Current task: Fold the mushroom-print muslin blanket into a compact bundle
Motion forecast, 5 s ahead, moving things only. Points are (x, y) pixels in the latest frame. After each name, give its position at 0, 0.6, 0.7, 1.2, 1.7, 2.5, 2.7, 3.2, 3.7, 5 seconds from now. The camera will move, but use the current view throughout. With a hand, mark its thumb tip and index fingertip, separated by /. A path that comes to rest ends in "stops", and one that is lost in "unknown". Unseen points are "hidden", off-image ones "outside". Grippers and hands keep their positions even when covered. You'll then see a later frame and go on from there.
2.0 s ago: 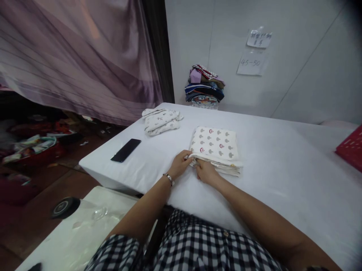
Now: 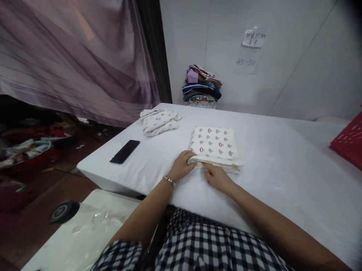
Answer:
left hand: (194, 164)/(197, 156) (196, 162)/(198, 155) (197, 161)/(199, 156) (199, 159)/(208, 154) (199, 158)/(205, 154) (199, 157)/(205, 150) (201, 160)/(210, 154) (224, 164)/(224, 163) (226, 160)/(223, 162) (213, 149)/(210, 143)
right hand: (206, 173)/(200, 165) (243, 171)/(237, 162) (242, 170)/(236, 162) (242, 167)/(234, 162) (242, 170)/(234, 162) (238, 159)/(234, 159) (238, 160)/(234, 161) (240, 159)/(234, 156) (240, 165)/(234, 163) (225, 169)/(223, 169)

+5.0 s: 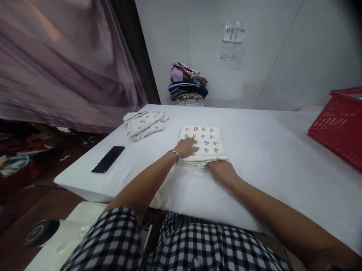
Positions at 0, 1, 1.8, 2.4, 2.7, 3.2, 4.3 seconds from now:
folded mushroom-print muslin blanket: (203, 145) (201, 145) (199, 145) (199, 145) (200, 146) (200, 147) (191, 147)
left hand: (199, 148)/(197, 142) (198, 148)/(196, 142) (201, 148)/(198, 140) (201, 149)/(198, 141) (195, 141)/(192, 136) (186, 135)/(181, 134) (174, 139)/(169, 140)
right hand: (211, 166)/(210, 167) (198, 165)/(195, 164) (200, 159)/(203, 148) (203, 143)/(208, 136) (205, 144)/(208, 137) (215, 142)/(220, 135) (214, 137)/(215, 135)

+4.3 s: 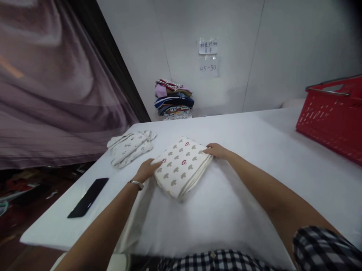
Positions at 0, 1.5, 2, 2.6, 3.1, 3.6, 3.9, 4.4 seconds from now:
folded mushroom-print muslin blanket: (182, 166) (189, 166) (189, 169) (190, 170) (190, 168) stops
left hand: (162, 161)/(158, 162) (206, 178)/(205, 170) (209, 186)/(209, 174) (175, 198)/(178, 183) (174, 198)/(182, 184) (184, 186)/(185, 183) (181, 180)/(180, 186) (178, 187)/(187, 186)
right hand: (204, 151)/(205, 148) (226, 170)/(222, 160) (224, 166)/(223, 158) (217, 175)/(219, 162) (219, 171)/(218, 161) (217, 176)/(213, 172) (217, 171)/(214, 171) (221, 172)/(216, 177)

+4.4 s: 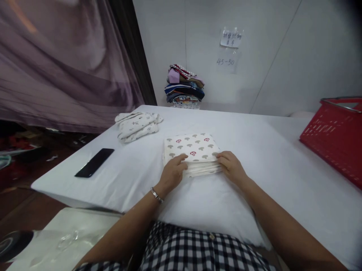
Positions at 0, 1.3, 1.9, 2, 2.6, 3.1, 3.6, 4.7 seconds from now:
left hand: (180, 167)/(188, 169) (185, 170)/(185, 172) (184, 173)/(186, 174) (185, 174)/(186, 175) (185, 173)/(186, 173) (188, 177)/(186, 173) (186, 176)/(187, 176) (184, 176)/(184, 176)
right hand: (222, 162)/(216, 165) (221, 167)/(217, 166) (221, 170)/(216, 170) (221, 170)/(216, 171) (221, 168)/(216, 168) (220, 169)/(217, 170) (220, 170)/(216, 171) (223, 170)/(216, 167)

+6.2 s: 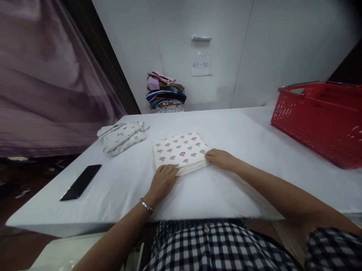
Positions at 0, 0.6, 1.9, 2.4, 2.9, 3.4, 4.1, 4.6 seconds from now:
left hand: (177, 176)/(179, 172) (175, 176)/(179, 170) (176, 167)/(181, 163) (175, 174)/(183, 168) (174, 178)/(181, 169) (171, 179)/(180, 170) (165, 179)/(175, 171) (169, 179)/(175, 170)
right hand: (210, 160)/(205, 161) (211, 159)/(204, 158) (210, 147)/(204, 146) (215, 161)/(207, 157) (189, 149)/(190, 141) (184, 146)/(185, 137) (190, 145)/(191, 138) (202, 149)/(204, 142)

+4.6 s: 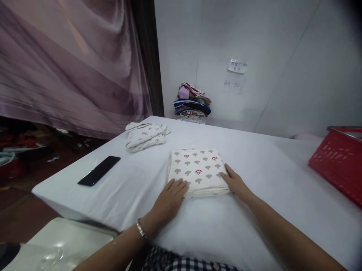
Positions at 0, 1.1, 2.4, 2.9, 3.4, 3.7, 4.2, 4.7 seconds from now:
folded mushroom-print muslin blanket: (197, 171) (200, 171) (204, 188) (204, 191) (211, 180) (215, 172) (217, 174) (220, 165)
left hand: (181, 196)/(190, 188) (181, 175)/(166, 166) (183, 169)/(177, 161) (170, 174)/(168, 170) (182, 159)/(176, 152) (186, 146)/(190, 152) (200, 161)/(187, 151) (205, 144)/(196, 143)
right hand: (222, 172)/(225, 164) (232, 177)/(233, 169) (235, 210)/(239, 191) (215, 168)/(216, 160) (220, 163)/(219, 166) (227, 163)/(228, 166) (228, 163)/(227, 163) (231, 161)/(233, 160)

